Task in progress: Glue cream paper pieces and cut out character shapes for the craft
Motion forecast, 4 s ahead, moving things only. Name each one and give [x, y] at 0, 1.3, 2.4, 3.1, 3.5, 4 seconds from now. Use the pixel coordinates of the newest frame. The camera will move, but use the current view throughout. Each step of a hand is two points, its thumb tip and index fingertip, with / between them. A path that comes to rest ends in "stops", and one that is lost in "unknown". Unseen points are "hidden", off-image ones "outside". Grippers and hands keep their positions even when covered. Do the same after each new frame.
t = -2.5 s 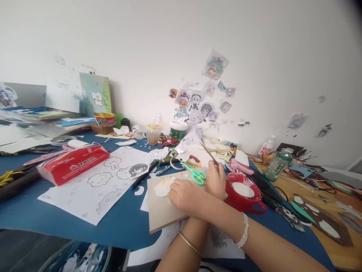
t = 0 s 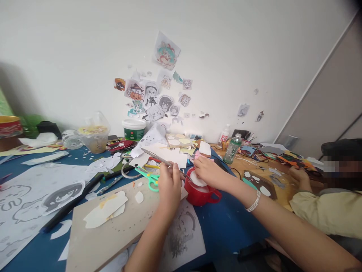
right hand: [198, 171]/[200, 174] [198, 173]/[201, 175] [197, 174]/[201, 176] [198, 165]/[200, 170] [197, 167]/[198, 171] [197, 166]/[198, 166]

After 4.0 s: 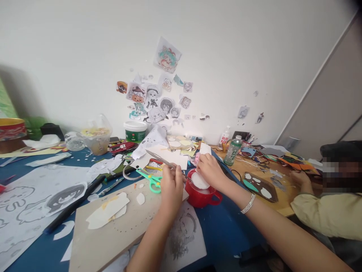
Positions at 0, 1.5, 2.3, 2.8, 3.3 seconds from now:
metal scissors: [167, 163] [171, 163] [176, 162] stops
narrow cream paper piece: [197, 171] hidden [84, 259] stops
right hand: [198, 167]/[199, 168] [98, 222]/[101, 232] [97, 246]/[101, 250] [94, 248]/[100, 259] [93, 250]/[90, 260]

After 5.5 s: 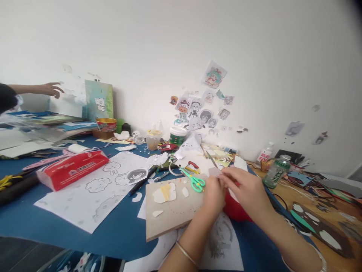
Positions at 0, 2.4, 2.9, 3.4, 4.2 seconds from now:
wide cream paper piece: [215, 173] [235, 190] [235, 191] [235, 191] [242, 192]
left hand: [223, 174]/[225, 172] [222, 170]/[220, 173] stops
right hand: [224, 173]/[219, 176] [244, 187]/[247, 198] [243, 186]/[245, 197] [242, 187]/[244, 198] [250, 196]/[256, 201]

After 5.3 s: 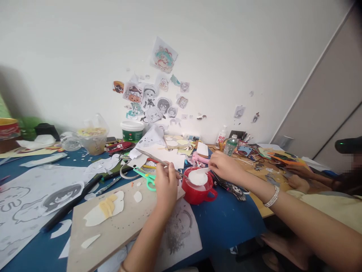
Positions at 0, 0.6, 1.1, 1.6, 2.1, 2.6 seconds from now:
wide cream paper piece: [201, 172] [199, 171] [210, 175] [208, 180] [213, 184] [209, 179]
right hand: [211, 164]/[214, 171] [204, 167]/[209, 171] [220, 173]/[222, 179] [219, 181]/[217, 185] [226, 188]/[220, 188] [222, 184]/[216, 183]

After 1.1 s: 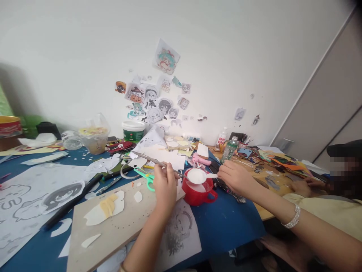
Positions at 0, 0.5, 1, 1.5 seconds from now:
wide cream paper piece: [210, 176] [209, 181] [213, 186] [209, 181]
right hand: [220, 174]/[222, 180] [220, 183]/[217, 186] [226, 189]/[220, 189] [223, 185]/[216, 185]

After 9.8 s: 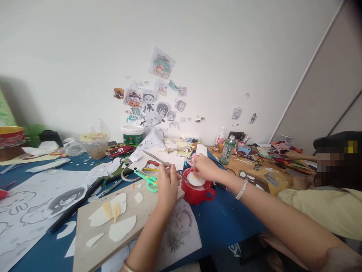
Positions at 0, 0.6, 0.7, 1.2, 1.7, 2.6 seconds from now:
right hand: [196, 170]/[198, 174] [204, 173]/[202, 171] [204, 173]/[200, 169] [202, 169]/[200, 170] [202, 166]/[201, 167] [201, 163]/[200, 165]

